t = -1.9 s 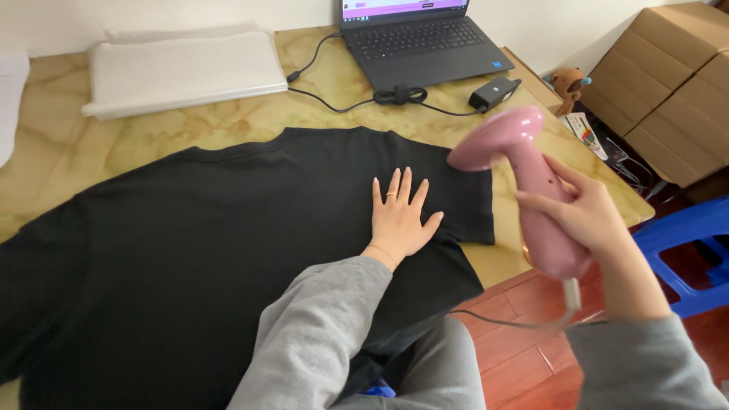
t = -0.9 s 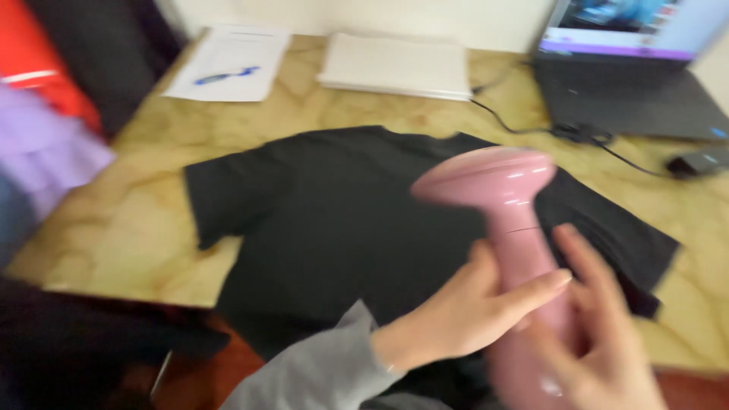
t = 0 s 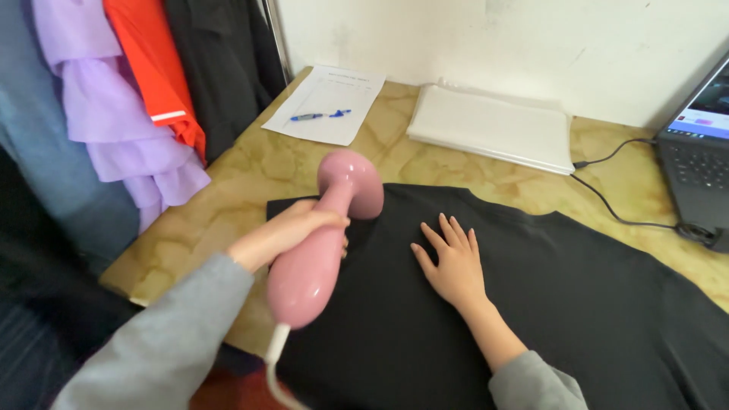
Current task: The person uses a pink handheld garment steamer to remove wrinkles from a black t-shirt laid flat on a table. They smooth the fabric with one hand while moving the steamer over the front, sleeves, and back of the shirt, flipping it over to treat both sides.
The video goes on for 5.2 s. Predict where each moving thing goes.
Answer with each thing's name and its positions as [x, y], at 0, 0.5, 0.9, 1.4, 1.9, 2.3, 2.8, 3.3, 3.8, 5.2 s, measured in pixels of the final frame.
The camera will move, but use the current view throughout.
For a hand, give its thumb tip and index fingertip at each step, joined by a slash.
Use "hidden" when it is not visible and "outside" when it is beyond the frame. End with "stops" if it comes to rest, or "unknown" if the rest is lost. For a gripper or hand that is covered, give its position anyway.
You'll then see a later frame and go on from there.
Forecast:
pink handheld garment steamer: [322, 233] [316, 247] [337, 212] [246, 289] [296, 225] [292, 263] [323, 222] [236, 286] [257, 242] [315, 220]
left hand: [370, 227]/[357, 221] [352, 238]/[341, 228] [383, 213]/[362, 213] [278, 262]/[275, 296] [329, 215]/[318, 210] [324, 247]/[306, 237] [364, 203]/[352, 202] [268, 265]/[270, 270] [292, 226]/[298, 247] [349, 211]/[350, 206]
right hand: [414, 246]/[424, 227] [414, 245]/[423, 225] [416, 244]/[425, 226] [416, 246]/[425, 223] [417, 244]/[426, 225] [416, 242]/[425, 224] [418, 243]/[427, 225] [417, 242]/[424, 224] [416, 243]/[425, 224] [392, 204]/[394, 179]

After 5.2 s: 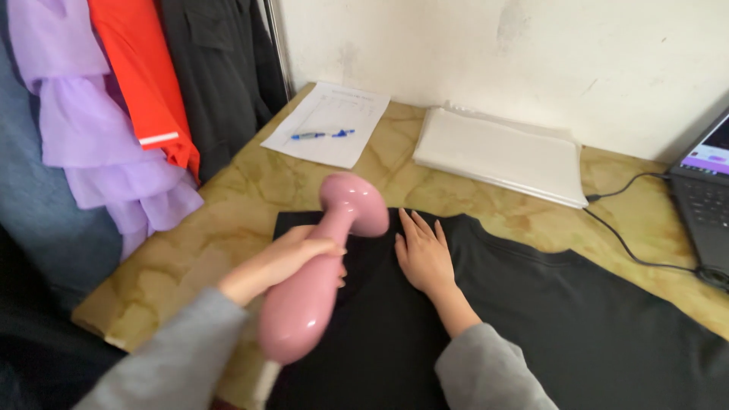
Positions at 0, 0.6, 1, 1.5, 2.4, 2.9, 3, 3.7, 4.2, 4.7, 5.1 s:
pink handheld garment steamer: [319, 264] [204, 357] [333, 264] [272, 308] [343, 277] [295, 295] [277, 319] [211, 337] [266, 339] outside outside
left hand: [358, 258]/[357, 246] [230, 359]/[250, 329] [379, 259]/[370, 252] [316, 308]/[315, 290] [388, 274]/[376, 270] [338, 288]/[332, 272] [318, 306]/[312, 286] [235, 310]/[248, 314] [297, 317]/[302, 313] [201, 380]/outside [282, 403]/[295, 397]
right hand: [399, 237]/[402, 210] [393, 258]/[390, 236] [409, 269]/[406, 249] [410, 268]/[405, 249] [411, 268]/[409, 249] [409, 269]/[408, 250] [410, 269]/[408, 250] [411, 270]/[407, 248] [411, 269]/[407, 249] [411, 270]/[407, 250] [437, 307]/[425, 297]

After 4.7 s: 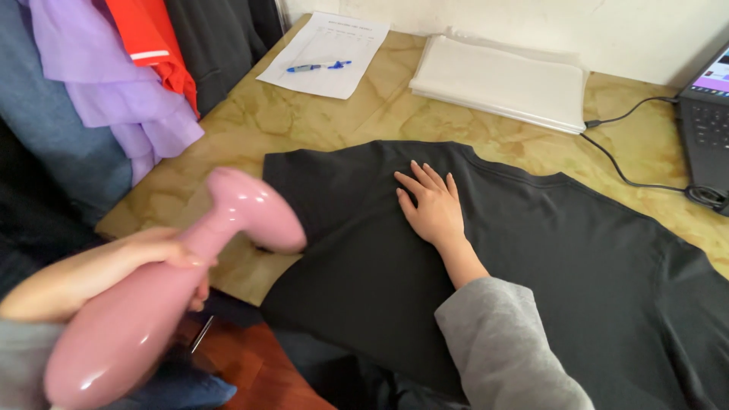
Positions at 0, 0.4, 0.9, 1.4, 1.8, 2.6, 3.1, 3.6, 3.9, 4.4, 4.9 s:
pink handheld garment steamer: [171, 282] [239, 287] outside outside [593, 319] [448, 180] [442, 176] [433, 203] [510, 265] [456, 260] [404, 269]
black t-shirt: [496, 262] [496, 262] [496, 262] [496, 262] [496, 262] [496, 262] [496, 262] [496, 262] [496, 262] [496, 262] [453, 286]
left hand: [202, 259]/[201, 294] [267, 268]/[281, 272] outside [384, 184]/[381, 163] [370, 172]/[370, 159] [363, 160]/[370, 142] [364, 160]/[369, 141] [360, 166]/[367, 148] [332, 251]/[343, 223] [303, 254]/[308, 232] [287, 255]/[288, 252]
right hand: [399, 192]/[397, 175] [414, 211]/[405, 205] [634, 403]/[610, 377] [674, 347]/[636, 352] [533, 271]/[527, 262] [394, 143]/[420, 111] [393, 135]/[408, 125] [385, 171]/[399, 149] [466, 251]/[456, 183] [396, 237]/[397, 176] [347, 252]/[352, 182]

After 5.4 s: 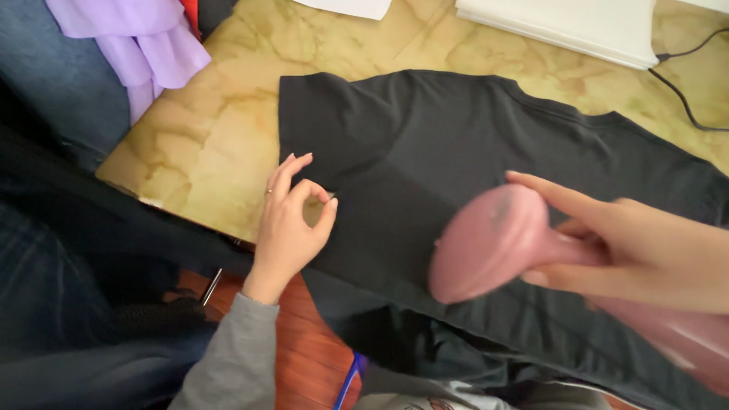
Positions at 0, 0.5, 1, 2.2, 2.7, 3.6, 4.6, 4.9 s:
pink handheld garment steamer: [592, 273] [608, 294] outside outside outside outside outside outside
black t-shirt: [513, 222] [518, 226] [525, 233] [560, 227] stops
left hand: [331, 201]/[323, 207] [324, 204]/[316, 206] [325, 209]/[308, 201] [434, 155]/[435, 128] [436, 161]/[436, 137] [587, 175]/[594, 150] [592, 186]/[598, 161] [595, 185]/[599, 161]
right hand: [544, 281]/[508, 176] [542, 284]/[500, 183] outside outside [670, 187]/[650, 157] [704, 177]/outside [727, 174]/outside outside

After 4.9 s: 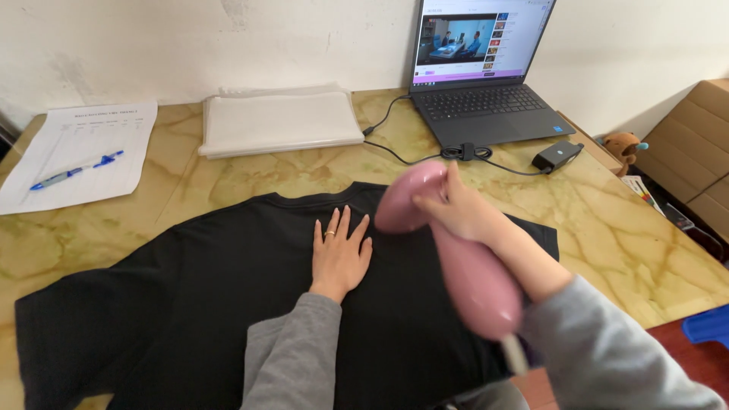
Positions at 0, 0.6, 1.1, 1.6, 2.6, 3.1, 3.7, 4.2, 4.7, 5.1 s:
pink handheld garment steamer: [456, 251] [490, 264] [516, 310] [553, 329] [529, 338] [583, 339] [511, 348] [592, 336] [466, 261] [516, 318]
right hand: [412, 198]/[449, 164] [438, 216]/[473, 177] [472, 301]/[456, 228] [511, 332]/[473, 250] [503, 353]/[467, 272] [559, 332]/[524, 278] [494, 369]/[449, 288] [566, 336]/[530, 279] [421, 220]/[433, 188] [456, 267]/[464, 227]

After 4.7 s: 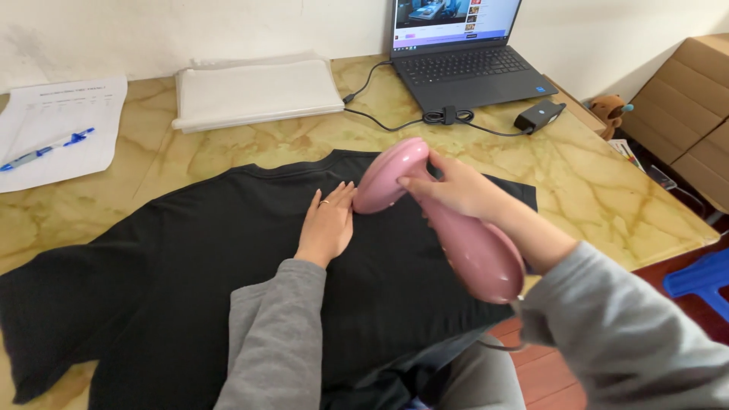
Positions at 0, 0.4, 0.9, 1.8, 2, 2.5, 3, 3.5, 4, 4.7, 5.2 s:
pink handheld garment steamer: [450, 222] [498, 274] [488, 274] [545, 294] [593, 245] [630, 217] stops
black t-shirt: [290, 273] [290, 273] [290, 273] [290, 273] [290, 273] [290, 273] [290, 273] [318, 282] [327, 285] [380, 305] [442, 318]
left hand: [348, 210]/[356, 190] [351, 206]/[361, 190] [350, 206]/[359, 188] [352, 206]/[360, 188] [353, 206]/[359, 188] [359, 209]/[359, 192] outside outside outside/[107, 405] [327, 204]/[306, 178] [369, 276]/[328, 260]
right hand: [401, 182]/[414, 151] [437, 226]/[446, 188] [428, 236]/[446, 192] [500, 257]/[513, 198] [570, 196]/[576, 190] [624, 167]/[648, 161] [544, 320]/[542, 339] [518, 313]/[516, 326] [528, 287]/[533, 269] [457, 197]/[446, 171] [568, 258]/[546, 241]

